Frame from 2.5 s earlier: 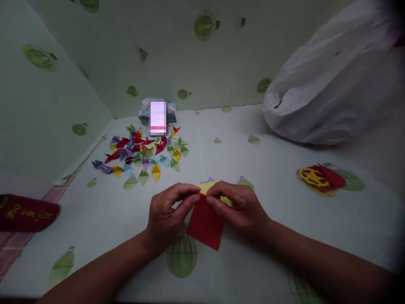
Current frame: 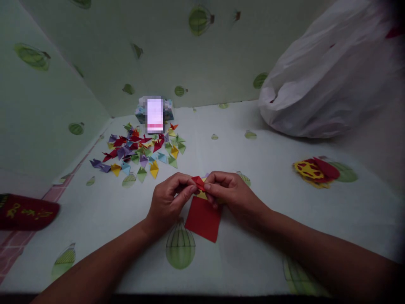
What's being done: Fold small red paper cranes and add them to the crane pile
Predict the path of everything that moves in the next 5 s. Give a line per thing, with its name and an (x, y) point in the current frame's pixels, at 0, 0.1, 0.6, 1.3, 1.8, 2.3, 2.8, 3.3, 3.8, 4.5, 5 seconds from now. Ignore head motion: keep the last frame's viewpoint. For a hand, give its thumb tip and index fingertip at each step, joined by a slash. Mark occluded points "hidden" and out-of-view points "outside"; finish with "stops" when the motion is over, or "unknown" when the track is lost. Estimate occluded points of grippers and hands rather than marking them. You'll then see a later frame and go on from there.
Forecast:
small red folded origami paper: (199, 183) (199, 184) (197, 185) (196, 184) (195, 182) (194, 185) (196, 184) (199, 187) (201, 190) (199, 194) (200, 189)
left hand: (195, 187)/(196, 189) (195, 186)/(195, 189) (195, 186)/(191, 190) (194, 185)/(190, 189) (195, 184)/(187, 177) (193, 184)/(186, 176) (196, 185)/(194, 177) (200, 189)/(196, 188) (202, 192)/(198, 190) (204, 193)/(199, 191) (202, 190)/(199, 197)
right hand: (201, 185)/(209, 194) (202, 187)/(209, 194) (200, 190)/(207, 198) (197, 191)/(205, 197) (198, 189)/(206, 197) (196, 193)/(203, 200) (198, 186)/(204, 192) (199, 186)/(205, 191) (201, 189)/(210, 192) (199, 187)/(206, 195) (201, 181)/(208, 195)

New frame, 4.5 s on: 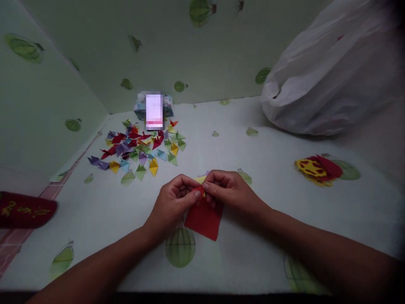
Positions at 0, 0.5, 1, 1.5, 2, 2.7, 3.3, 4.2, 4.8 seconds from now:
left hand: (205, 191)/(199, 189) (203, 188)/(199, 195) (204, 189)/(197, 199) (202, 186)/(200, 196) (202, 187)/(200, 193) (200, 186)/(201, 185) (199, 184)/(200, 190) (198, 188)/(196, 192) (201, 186)/(196, 190)

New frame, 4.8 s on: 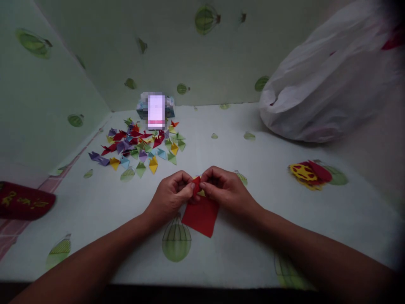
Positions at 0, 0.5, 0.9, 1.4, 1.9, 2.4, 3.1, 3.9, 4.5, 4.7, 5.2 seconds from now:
small red folded origami paper: (196, 185) (197, 181) (195, 182) (198, 182) (200, 181) (199, 181) (199, 181) (199, 181) (201, 189) (203, 190) (197, 184)
left hand: (199, 184)/(194, 188) (200, 185)/(194, 179) (198, 186)/(188, 175) (199, 187)/(188, 175) (197, 182)/(193, 178) (198, 181)/(197, 188) (198, 181)/(196, 189) (196, 180)/(197, 191) (200, 188)/(197, 194) (200, 188)/(198, 194) (193, 176)/(193, 181)

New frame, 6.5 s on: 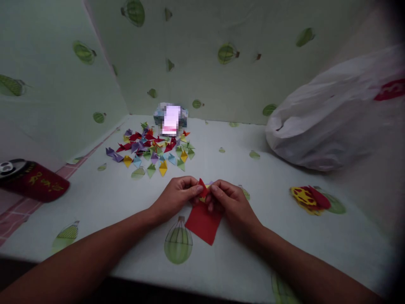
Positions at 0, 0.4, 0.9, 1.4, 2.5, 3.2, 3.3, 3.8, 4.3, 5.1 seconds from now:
small red folded origami paper: (203, 188) (204, 191) (205, 192) (205, 195) (206, 198) (207, 199) (207, 198) (207, 204) (208, 198) (207, 198)
left hand: (207, 188)/(202, 195) (205, 188)/(205, 194) (206, 189)/(203, 195) (207, 192)/(201, 199) (209, 195)/(203, 200) (209, 196)/(202, 201) (209, 196)/(203, 200) (211, 203)/(203, 206) (209, 190)/(204, 204) (211, 197)/(205, 201)

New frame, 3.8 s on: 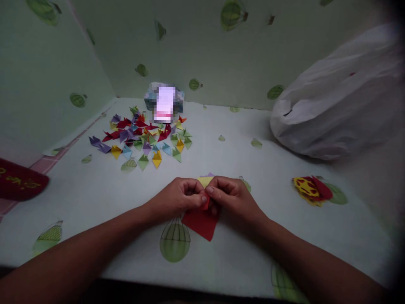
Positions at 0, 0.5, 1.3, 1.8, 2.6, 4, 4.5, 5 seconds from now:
small red folded origami paper: (206, 201) (206, 194) (206, 194) (205, 185) (209, 190) (207, 181) stops
left hand: (210, 200)/(201, 202) (208, 186)/(203, 200) (210, 193)/(204, 197) (203, 185)/(202, 190) (205, 190)/(202, 196) (204, 183)/(197, 181) stops
right hand: (203, 188)/(212, 200) (206, 183)/(214, 194) (205, 186)/(210, 199) (209, 185)/(208, 190) (215, 185)/(213, 196) (207, 185)/(210, 194) stops

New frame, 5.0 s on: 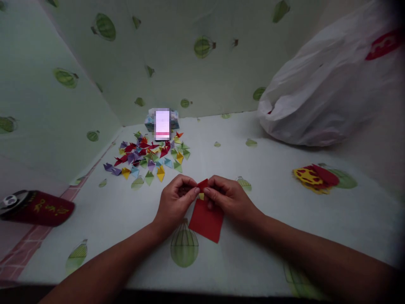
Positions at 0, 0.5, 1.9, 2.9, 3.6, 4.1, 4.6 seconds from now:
left hand: (199, 188)/(196, 188) (200, 190)/(199, 194) (205, 191)/(206, 190) (205, 192)/(205, 191) stops

